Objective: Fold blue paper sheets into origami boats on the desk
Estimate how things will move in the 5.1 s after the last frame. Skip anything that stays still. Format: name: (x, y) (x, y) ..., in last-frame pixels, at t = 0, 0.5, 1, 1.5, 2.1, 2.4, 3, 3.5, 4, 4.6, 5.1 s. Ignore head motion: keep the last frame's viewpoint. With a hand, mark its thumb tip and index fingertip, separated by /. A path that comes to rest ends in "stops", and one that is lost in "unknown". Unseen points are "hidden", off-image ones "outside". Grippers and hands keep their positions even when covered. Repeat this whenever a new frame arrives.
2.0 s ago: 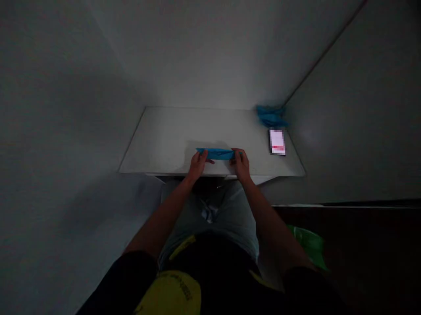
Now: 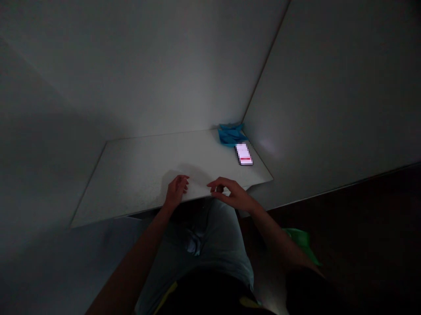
blue paper boat: (233, 140) (233, 140) (233, 140) (233, 140) (233, 141) (229, 136) (180, 139) (178, 148) (183, 155) (186, 153) (182, 146)

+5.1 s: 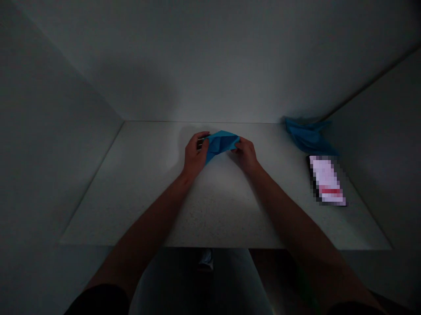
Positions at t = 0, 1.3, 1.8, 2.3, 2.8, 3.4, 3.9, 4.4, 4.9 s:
blue paper boat: (220, 144) (232, 139) (228, 146) (217, 149) (217, 147) (212, 145) (219, 142) stops
left hand: (209, 138)/(208, 134) (221, 153)/(220, 152) (231, 164)/(228, 161) (215, 143)/(209, 144) (209, 137)/(206, 139) (179, 133)/(183, 137) (212, 142)/(200, 137) (202, 136)/(203, 143) (201, 134)/(199, 143)
right hand: (233, 141)/(236, 148) (250, 129)/(244, 136) (227, 145)/(230, 132) (225, 151)/(222, 136) (225, 146)/(225, 138) (231, 139)/(235, 139) (234, 136)/(238, 136) (238, 138)/(240, 135) unknown

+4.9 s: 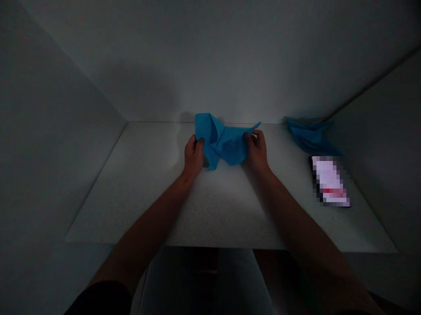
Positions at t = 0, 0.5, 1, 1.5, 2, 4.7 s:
blue paper boat: (222, 143) (226, 148) (224, 133) (209, 158) (215, 168) (145, 173)
blue paper boat: (312, 142) (312, 142) (312, 142) (312, 142) (312, 142) (328, 118)
left hand: (202, 135)/(201, 143) (213, 138)/(211, 138) (188, 128)/(189, 135) (171, 157)/(165, 151) (207, 189)/(200, 166) (288, 120)/(281, 120)

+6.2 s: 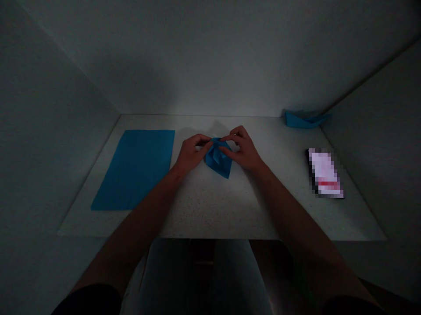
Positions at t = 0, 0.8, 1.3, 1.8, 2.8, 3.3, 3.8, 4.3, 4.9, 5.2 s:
blue paper boat: (219, 157) (222, 150) (214, 136) (212, 139) (220, 139) (221, 147) (215, 148) (213, 143) (217, 141) (220, 140)
left hand: (213, 142)/(211, 143) (219, 147)/(215, 144) (216, 147)/(209, 142) (211, 140)/(212, 143) (217, 151)/(218, 147) (210, 140)/(206, 134) (204, 132)/(201, 137) (172, 121)/(179, 130) (193, 125)/(186, 124) (196, 127)/(190, 123)
right hand: (220, 148)/(220, 142) (227, 139)/(235, 143) (236, 132)/(237, 131) (224, 147)/(227, 150) (226, 139)/(229, 141) (230, 139)/(233, 141) (223, 143)/(226, 144) (236, 129)/(238, 132) (241, 128)/(239, 129) (244, 127)/(238, 127)

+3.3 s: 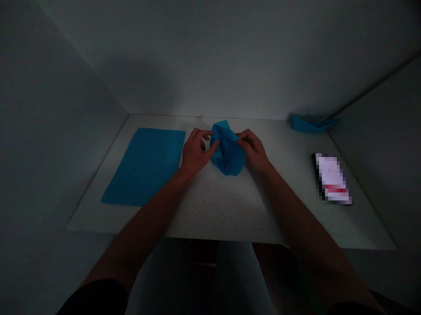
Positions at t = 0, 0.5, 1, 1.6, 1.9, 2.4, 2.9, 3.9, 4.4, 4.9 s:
blue paper boat: (227, 149) (221, 150) (219, 145) (223, 143) (226, 141) (223, 139) (221, 133) (233, 163) (233, 170) (227, 177)
left hand: (216, 142)/(213, 135) (211, 133)/(207, 139) (180, 122)/(186, 131) (199, 127)/(192, 125) (203, 128)/(197, 124) (194, 124)/(192, 128) (183, 124)/(178, 118) (232, 178)/(233, 152) (234, 166)/(230, 156) (221, 158)/(211, 148)
right hand: (236, 141)/(239, 144) (229, 145)/(232, 146) (242, 132)/(245, 134) (248, 130)/(245, 132) (251, 130)/(244, 129) (246, 132)/(243, 134) (259, 124)/(257, 128) (237, 145)/(235, 135) (235, 149)/(235, 134) (239, 138)/(236, 130)

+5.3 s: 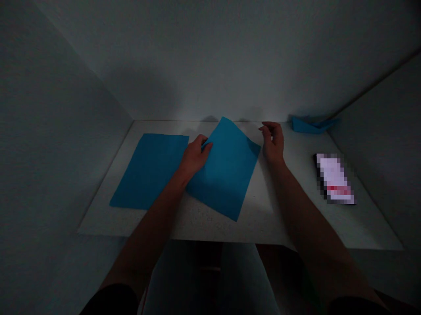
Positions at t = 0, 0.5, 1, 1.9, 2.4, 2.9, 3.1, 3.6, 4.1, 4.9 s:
blue paper boat: (224, 169) (160, 173) (153, 170) (148, 168) stops
blue paper boat: (311, 126) (311, 126) (311, 126) (313, 128) (251, 141) (234, 155) (235, 162) (233, 158) (227, 144) (221, 144)
left hand: (210, 142)/(208, 144) (143, 157)/(134, 149) (168, 169)/(160, 152) (302, 142)/(303, 139) (240, 147)/(246, 143) (221, 155)/(224, 159) (220, 158)/(224, 162) (220, 154)/(225, 156) (229, 154)/(220, 148) (208, 140)/(210, 143)
right hand: (264, 127)/(260, 123) (262, 127)/(261, 127) (261, 127)/(258, 130) (247, 129)/(246, 130) unknown

